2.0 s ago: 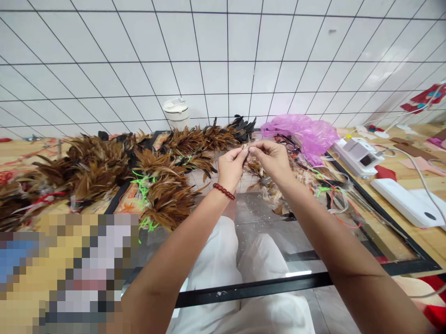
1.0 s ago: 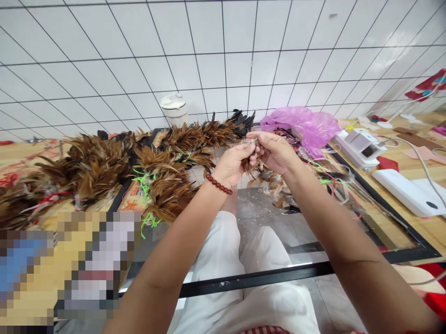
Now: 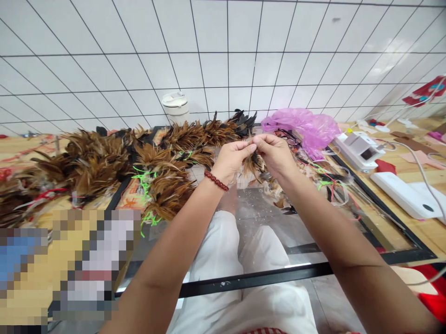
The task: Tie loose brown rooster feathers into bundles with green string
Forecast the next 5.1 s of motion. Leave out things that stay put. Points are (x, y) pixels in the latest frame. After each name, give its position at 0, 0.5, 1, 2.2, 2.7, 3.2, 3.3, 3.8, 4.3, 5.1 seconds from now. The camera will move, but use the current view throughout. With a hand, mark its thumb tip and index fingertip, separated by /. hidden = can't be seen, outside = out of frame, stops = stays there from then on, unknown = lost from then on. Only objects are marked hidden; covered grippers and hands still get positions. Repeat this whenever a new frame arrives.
small bunch of brown feathers: (251, 160) (244, 161) (245, 162) (236, 157) (244, 158) (244, 162) (244, 162) (242, 166) (236, 157) (238, 162)
left hand: (261, 145)/(258, 146) (255, 143)/(251, 147) (260, 145)/(254, 152) (239, 139)/(241, 142) (253, 141)/(250, 147) (253, 146)/(250, 148) (254, 146)/(252, 149) (261, 154)/(254, 161) (246, 140)/(245, 145) (251, 149)/(249, 155)
right hand: (251, 136)/(250, 142) (251, 144)/(241, 140) (253, 142)/(254, 146) (240, 159)/(239, 157) (258, 135)/(261, 139) (252, 145)/(254, 147) (251, 144)/(253, 146) (252, 148)/(253, 150) (256, 163)/(254, 164) (252, 148)/(248, 142)

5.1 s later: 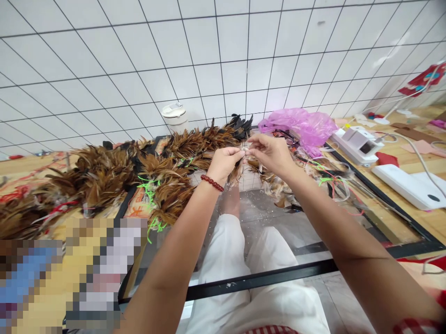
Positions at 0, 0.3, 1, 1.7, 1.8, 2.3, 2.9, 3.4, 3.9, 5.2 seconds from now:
small bunch of brown feathers: (238, 165) (240, 165) (227, 160) (235, 169) (235, 169) (238, 166) (228, 163) (226, 160) (238, 161) (228, 160)
left hand: (248, 152)/(248, 158) (250, 153)/(247, 153) (236, 143)/(236, 147) (241, 156)/(241, 162) (242, 156)/(242, 163) (247, 155)/(246, 160) (236, 146)/(236, 151) (234, 146)/(234, 151) (244, 146)/(241, 149) (231, 144)/(231, 149)
right hand: (250, 151)/(245, 145) (251, 148)/(246, 150) (246, 163)/(240, 163) (250, 164)/(246, 166) (249, 162)/(245, 165) (252, 152)/(243, 143) (249, 163)/(237, 157) (248, 158)/(247, 161) (243, 157)/(245, 160) (249, 161)/(249, 163)

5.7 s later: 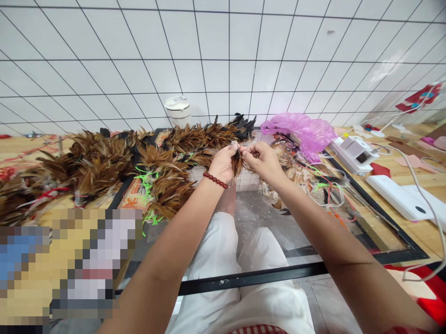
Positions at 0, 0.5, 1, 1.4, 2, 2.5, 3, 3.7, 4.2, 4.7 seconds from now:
small bunch of brown feathers: (237, 160) (241, 160) (242, 163) (242, 164) (246, 164) (235, 162) (241, 162) hidden hidden hidden
left hand: (241, 143)/(240, 147) (246, 146)/(246, 150) (252, 149)/(250, 155) (252, 151)/(250, 157) (259, 151)/(255, 157) (243, 145)/(241, 150) (244, 149)/(243, 152) (288, 202)/(287, 217) unknown
right hand: (245, 152)/(246, 156) (249, 144)/(252, 148) (255, 150)/(253, 152) (253, 146)/(252, 146) (249, 143)/(253, 151) (266, 167)/(258, 170) (247, 154)/(251, 146) unknown

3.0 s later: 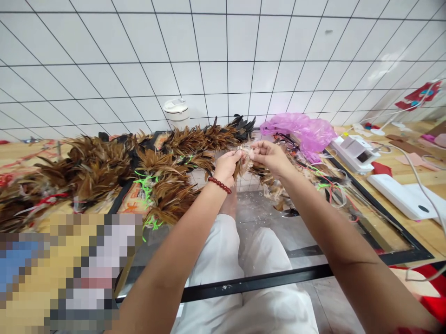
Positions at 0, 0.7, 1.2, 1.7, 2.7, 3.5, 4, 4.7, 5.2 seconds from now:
small bunch of brown feathers: (241, 164) hidden hidden hidden (251, 170) (236, 159) (235, 158) (241, 161) (240, 162)
left hand: (244, 151)/(243, 154) (290, 205)/(290, 221) unknown

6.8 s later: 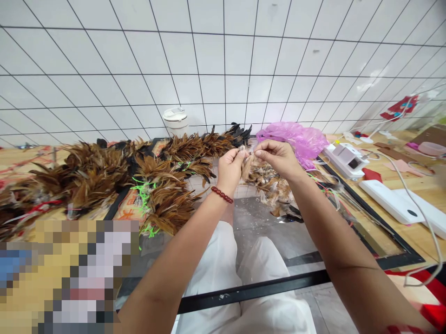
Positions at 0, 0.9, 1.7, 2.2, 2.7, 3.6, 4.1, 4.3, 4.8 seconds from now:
small bunch of brown feathers: (247, 164) (246, 167) (246, 167) (249, 167) (248, 171) (247, 172) (248, 174) (247, 174) (250, 169)
left hand: (246, 152)/(247, 156) (252, 154)/(250, 159) (251, 153)/(251, 158) (256, 155)/(254, 161) (259, 157)/(255, 164) (256, 156)/(256, 162) (258, 157)/(257, 163) (259, 156)/(257, 162) (258, 156)/(258, 159)
right hand: (255, 153)/(256, 154) (254, 150)/(252, 148) (254, 149)/(253, 147) (252, 152)/(254, 155) (258, 151)/(252, 148) (256, 146)/(254, 147) (259, 144)/(259, 148) (258, 154)/(247, 150) (254, 153)/(258, 155)

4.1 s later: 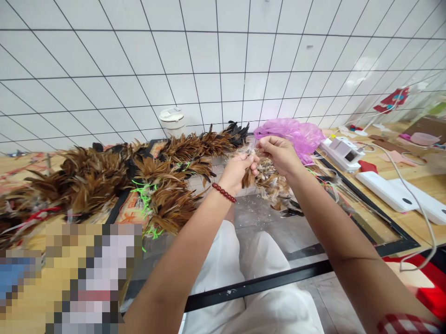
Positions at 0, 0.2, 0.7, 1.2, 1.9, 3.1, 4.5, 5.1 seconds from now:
small bunch of brown feathers: (248, 171) (247, 170) (250, 166) (247, 163) (229, 159) (245, 163) stops
left hand: (258, 154)/(257, 160) (259, 153)/(257, 159) (258, 153)/(257, 156) (251, 149)/(251, 152) (222, 146)/(225, 148) (242, 150)/(243, 153) (246, 148)/(245, 152) (246, 148)/(246, 154)
right hand: (258, 141)/(258, 145) (257, 150)/(246, 147) (253, 150)/(257, 152) (252, 144)/(251, 147) (251, 176)/(254, 177) (253, 155)/(248, 155) (249, 152)/(249, 146) (250, 151)/(245, 148)

